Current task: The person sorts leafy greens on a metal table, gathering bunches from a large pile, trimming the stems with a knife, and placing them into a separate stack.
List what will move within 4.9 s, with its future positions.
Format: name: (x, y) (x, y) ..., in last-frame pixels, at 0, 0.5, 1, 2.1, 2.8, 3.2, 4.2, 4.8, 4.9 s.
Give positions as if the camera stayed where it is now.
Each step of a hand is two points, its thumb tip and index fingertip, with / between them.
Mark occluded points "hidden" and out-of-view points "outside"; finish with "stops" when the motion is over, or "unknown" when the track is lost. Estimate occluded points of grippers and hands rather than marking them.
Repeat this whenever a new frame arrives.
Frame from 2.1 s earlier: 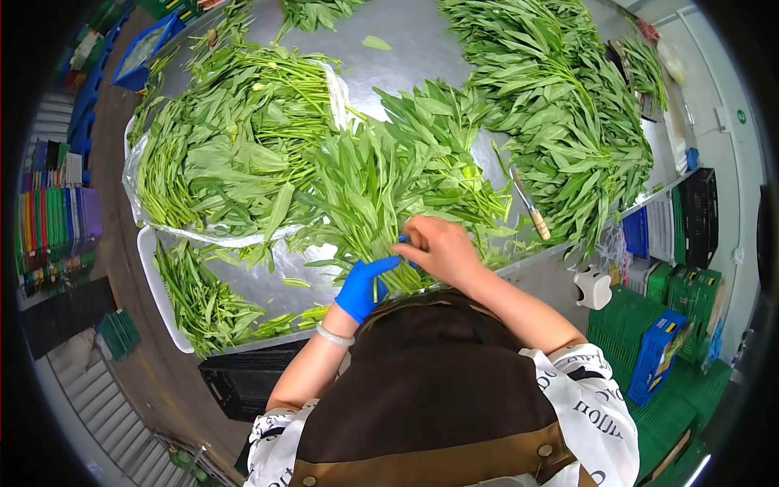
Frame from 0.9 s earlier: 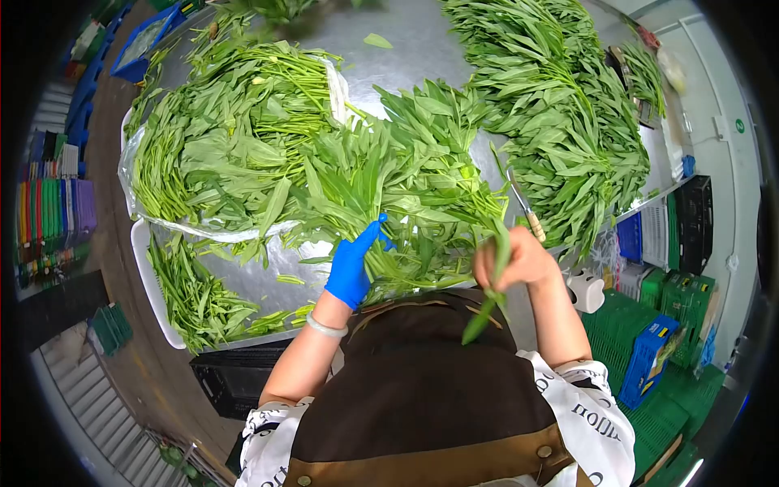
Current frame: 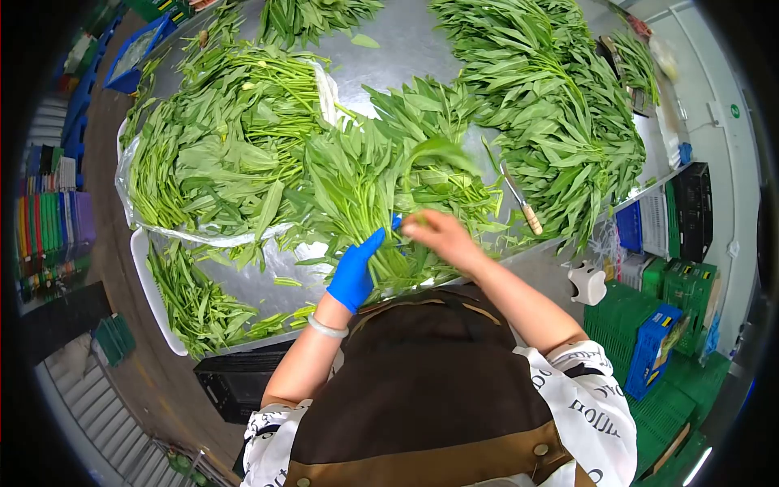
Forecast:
bunch of leafy greens: (357, 198) (361, 196) (373, 194) (376, 189) (397, 171) (386, 196) (391, 191) (388, 189) (389, 179)
left hand: (380, 233)/(392, 223) (375, 246)/(377, 241) (369, 246)/(375, 229) (344, 248)/(340, 212) (369, 236)/(376, 220) (372, 242)/(385, 238) (371, 214)/(374, 217) (368, 246)/(370, 244) (339, 224)/(341, 219)
right hand: (406, 228)/(408, 227) (403, 246)/(403, 243) (393, 259)/(397, 258) (416, 244)/(410, 226) (426, 214)/(431, 207) (406, 249)/(400, 239) (400, 242)/(399, 238) (429, 188)/(422, 198) (423, 206)/(423, 203)

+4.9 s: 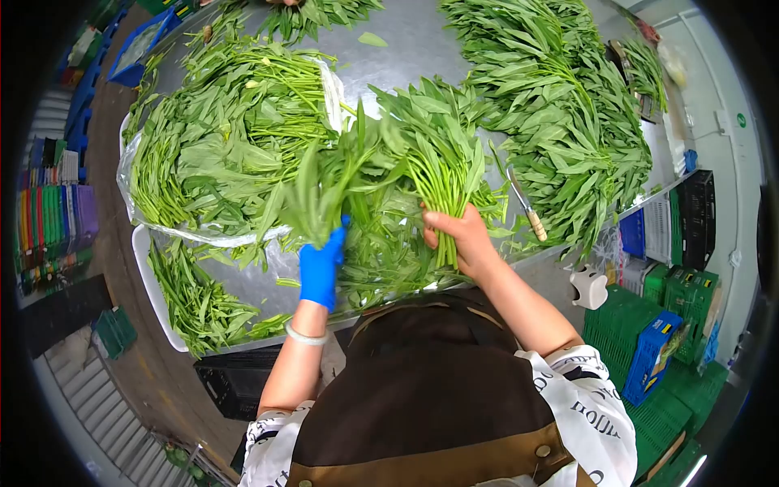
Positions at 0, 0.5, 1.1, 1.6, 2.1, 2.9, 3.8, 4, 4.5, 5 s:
bunch of leafy greens: (396, 185) (390, 202) (392, 197) (390, 194) (394, 194) (388, 192) (435, 169) (420, 168) (399, 186) (399, 186)
left hand: (343, 229)/(345, 224) (377, 237)/(382, 221) (379, 225)/(384, 203) (377, 220)/(378, 197) (376, 231)/(372, 227) (361, 221)/(369, 205) (331, 237)/(337, 211) (360, 241)/(343, 215) (374, 228)/(375, 226) (375, 247)/(376, 249)
right hand: (430, 215)/(429, 211) (384, 255)/(386, 235) (388, 255)/(388, 241) (385, 254)/(383, 236) (388, 250)/(390, 237) (376, 263)/(381, 241) (417, 205)/(423, 195) (401, 231)/(407, 210) (387, 253)/(393, 225) (387, 249)/(389, 220)

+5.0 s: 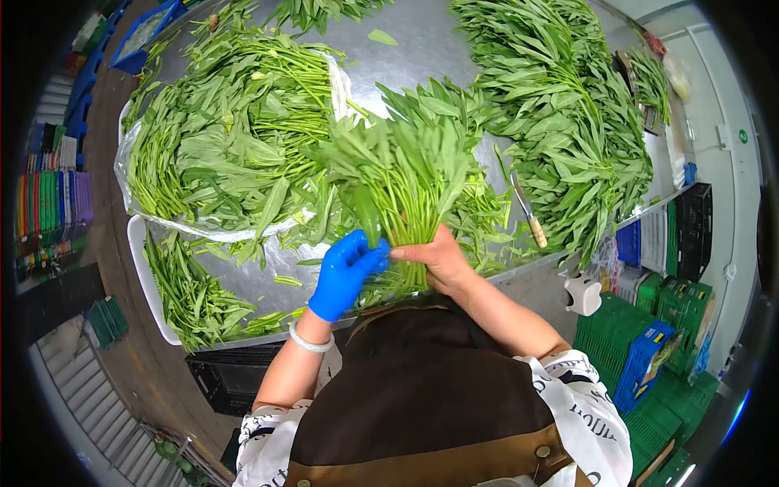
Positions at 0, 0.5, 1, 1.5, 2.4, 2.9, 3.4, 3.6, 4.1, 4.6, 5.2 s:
bunch of leafy greens: (408, 189) (392, 188) (385, 198) (349, 239) (360, 244) (360, 253) (360, 257) (355, 259) (366, 264) (364, 266) (364, 271)
left hand: (381, 250)/(381, 251) (366, 259)/(379, 236) (355, 220)/(376, 205) (317, 209)/(356, 195) (217, 199)/(231, 179) (214, 212)/(218, 198) (186, 218)/(187, 208) (203, 226)/(179, 199) (358, 262)/(362, 248) (363, 265)/(370, 254) (354, 256)/(365, 232)
right hand: (393, 251)/(396, 222) (397, 284)/(395, 255) (401, 258)/(401, 239) (435, 252)/(425, 237) (450, 251)/(439, 230) (449, 257)/(439, 239) (443, 261)/(433, 242) (441, 263)/(431, 244) (440, 259)/(428, 238) (435, 261)/(422, 243) (430, 262)/(417, 244)

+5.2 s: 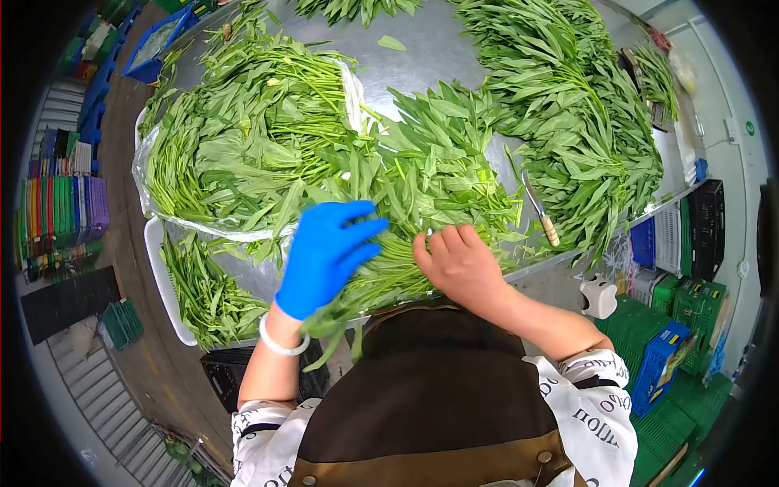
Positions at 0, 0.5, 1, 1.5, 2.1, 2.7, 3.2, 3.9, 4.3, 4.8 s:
bunch of leafy greens: (377, 265) (377, 248) (397, 254) (424, 241) (581, 175) stops
bunch of leafy greens: hidden hidden hidden hidden hidden (283, 126) (286, 136) (299, 168) (296, 163) (347, 173)
left hand: (367, 248)/(377, 225) (257, 191)/(243, 167) (401, 269)/(434, 242) (435, 250)/(439, 230) (395, 228)/(390, 205) (290, 81)/(295, 64) (283, 110)/(285, 84) (308, 153)/(310, 143) (298, 163)/(304, 154) (396, 220)/(377, 184)
right hand: (441, 256)/(429, 239) (456, 259)/(446, 242) (434, 312)/(437, 307) (453, 242)/(446, 201) (619, 156)/(614, 126) (511, 169)/(494, 151) (322, 109)/(305, 81) (327, 171)/(316, 154) (318, 174)/(306, 160) (373, 214)/(364, 193)

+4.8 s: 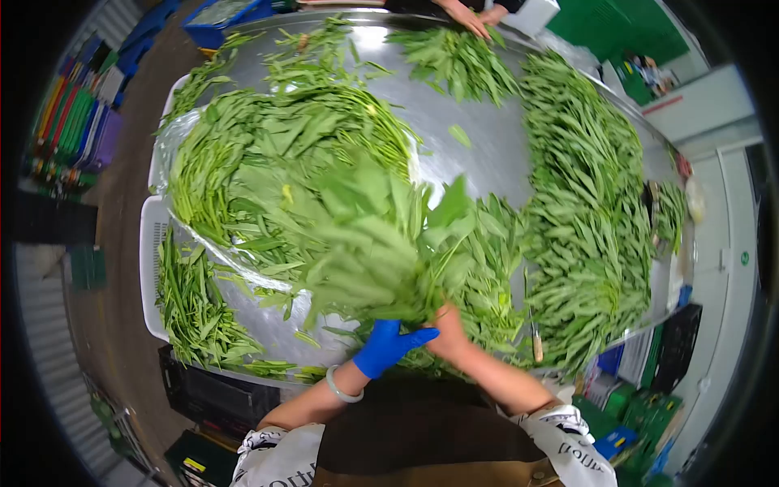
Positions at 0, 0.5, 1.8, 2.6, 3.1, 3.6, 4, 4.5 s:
bunch of leafy greens: (380, 253) (480, 264) (482, 254) stops
bunch of broad-leaved greens: hidden hidden hidden (334, 221) (339, 201) (322, 131) (323, 129) (444, 121)
loose leaf and stem scraps: (394, 325) (394, 325) (201, 318) (188, 312) stops
left hand: (432, 334)/(422, 296) (408, 312)/(411, 296) (205, 327)/(208, 312) (365, 218)/(384, 191) (354, 212)/(367, 187) (350, 219)/(363, 195) (351, 223)/(367, 194) (351, 223)/(369, 190)
right hand: (411, 321)/(408, 299) (501, 330)/(513, 305) (496, 343)/(529, 305) (532, 347)/(537, 337) (430, 245)/(434, 214) (360, 174)/(352, 131) (367, 165)/(358, 125) (466, 161)/(452, 155)

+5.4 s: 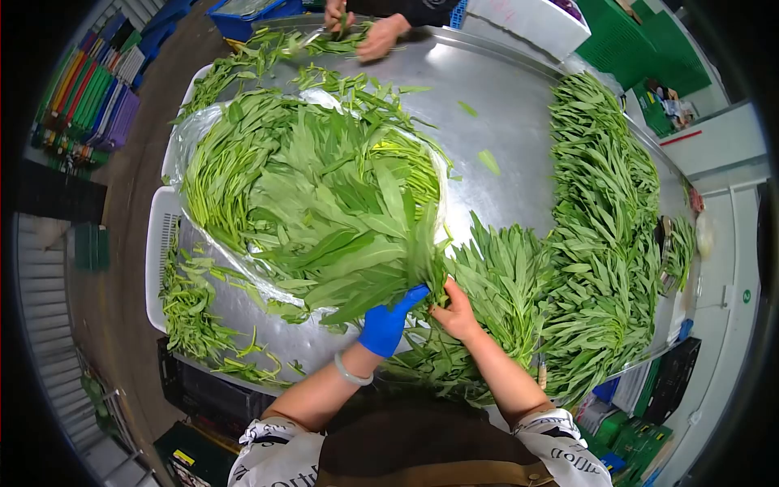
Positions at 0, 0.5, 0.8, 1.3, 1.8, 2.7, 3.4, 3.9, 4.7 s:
bunch of broad-leaved greens: (383, 243) (394, 270) (409, 317) (393, 406) (351, 411) (344, 430) (322, 391) (360, 422) (437, 405)
wooden-handled knife: (542, 369) (542, 369) (542, 369) (542, 369) (543, 362) (376, 409) (539, 376) stops
left hand: (417, 298)/(422, 283) (407, 324)/(419, 300) (388, 368)/(390, 364) (373, 405)/(390, 391) (355, 410)/(355, 381) (353, 417)/(353, 402) (292, 376)/(288, 357) (348, 392)/(348, 372) (318, 356)/(319, 332)
right hand: (428, 310)/(427, 278) (421, 343)/(427, 301) (437, 373)/(437, 342) (473, 430)/(479, 396) (541, 371)/(549, 364) (395, 425)/(397, 419) (535, 382)/(546, 372) (366, 468)/(371, 405) (465, 439)/(470, 403)

